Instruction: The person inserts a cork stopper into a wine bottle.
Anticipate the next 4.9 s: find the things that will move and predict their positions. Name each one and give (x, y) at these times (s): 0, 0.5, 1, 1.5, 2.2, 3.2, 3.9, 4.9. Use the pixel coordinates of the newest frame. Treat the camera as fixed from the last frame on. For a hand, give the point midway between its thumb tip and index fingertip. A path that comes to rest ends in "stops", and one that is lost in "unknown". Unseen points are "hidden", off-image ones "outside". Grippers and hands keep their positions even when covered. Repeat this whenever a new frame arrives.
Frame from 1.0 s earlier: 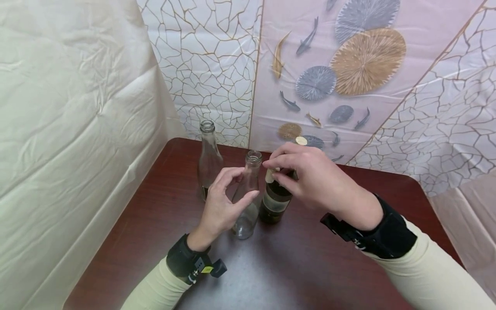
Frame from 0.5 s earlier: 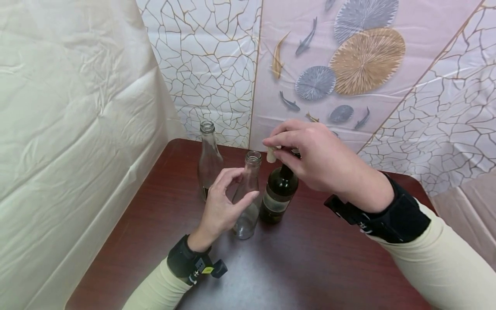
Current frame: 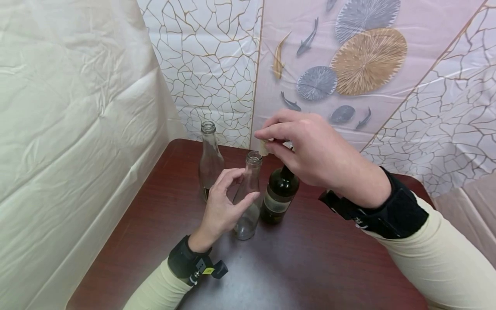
tan cork stopper: (264, 148) (254, 152) (254, 155) (254, 156) (255, 154) (256, 154) (255, 155) (256, 145)
right hand: (265, 141) (256, 145) (254, 151) (254, 151) (254, 146) (259, 151) (258, 152) (307, 155)

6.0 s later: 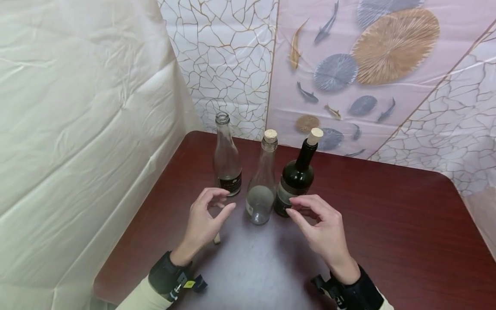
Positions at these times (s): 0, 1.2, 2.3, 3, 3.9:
tan cork stopper: (217, 238) (217, 238) (212, 235) (218, 227) (220, 220)
left hand: (236, 199) (210, 209) (206, 211) (218, 217) (226, 223)
right hand: (293, 206) (229, 224) (215, 227) (223, 217) (229, 213)

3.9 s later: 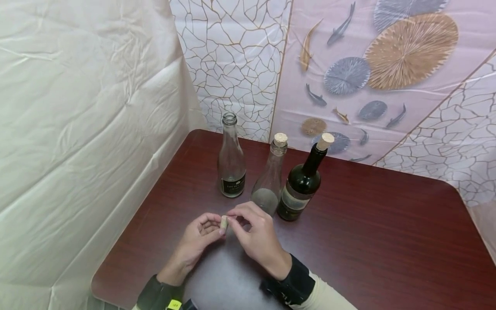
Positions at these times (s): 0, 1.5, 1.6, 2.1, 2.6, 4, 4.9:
tan cork stopper: (224, 223) (237, 221) (238, 221) (241, 222) (239, 224) (240, 225) (238, 229)
clear glass bottle with black label: (231, 159) (231, 159) (231, 159) (231, 159) (231, 159) (232, 160) (230, 171)
left hand: (230, 225) (237, 220) (238, 220) (227, 180) (230, 141) (239, 138) (235, 149)
right hand: (233, 216) (244, 220) (245, 220) (249, 221) (246, 223) stops

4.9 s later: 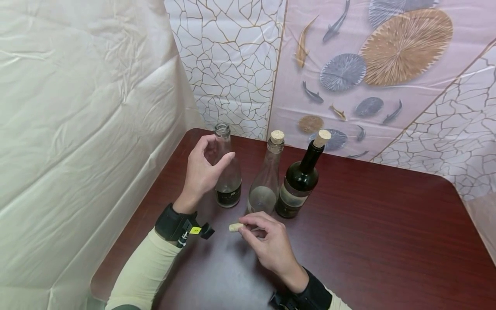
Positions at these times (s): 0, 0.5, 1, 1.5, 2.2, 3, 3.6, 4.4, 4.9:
tan cork stopper: (236, 227) (235, 228) (237, 229) (236, 227) (232, 209) (231, 185) (230, 165) (221, 144) (216, 139)
clear glass bottle with black label: (227, 170) (224, 176) (220, 183) (219, 186) stops
left hand: (232, 148) (230, 155) (227, 162) (225, 165) stops
right hand: (243, 224) (242, 225) (245, 225) (241, 223) (235, 204) (234, 180) (232, 158) (222, 136) (217, 131)

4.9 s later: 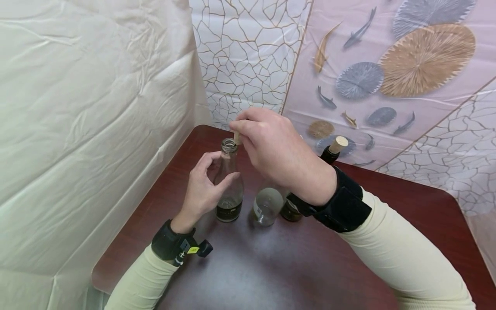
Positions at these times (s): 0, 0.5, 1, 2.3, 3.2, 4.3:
tan cork stopper: (237, 138) (230, 138) (227, 141) stops
right hand: (238, 129) (231, 129) (228, 132) (228, 137) (229, 135) (231, 141)

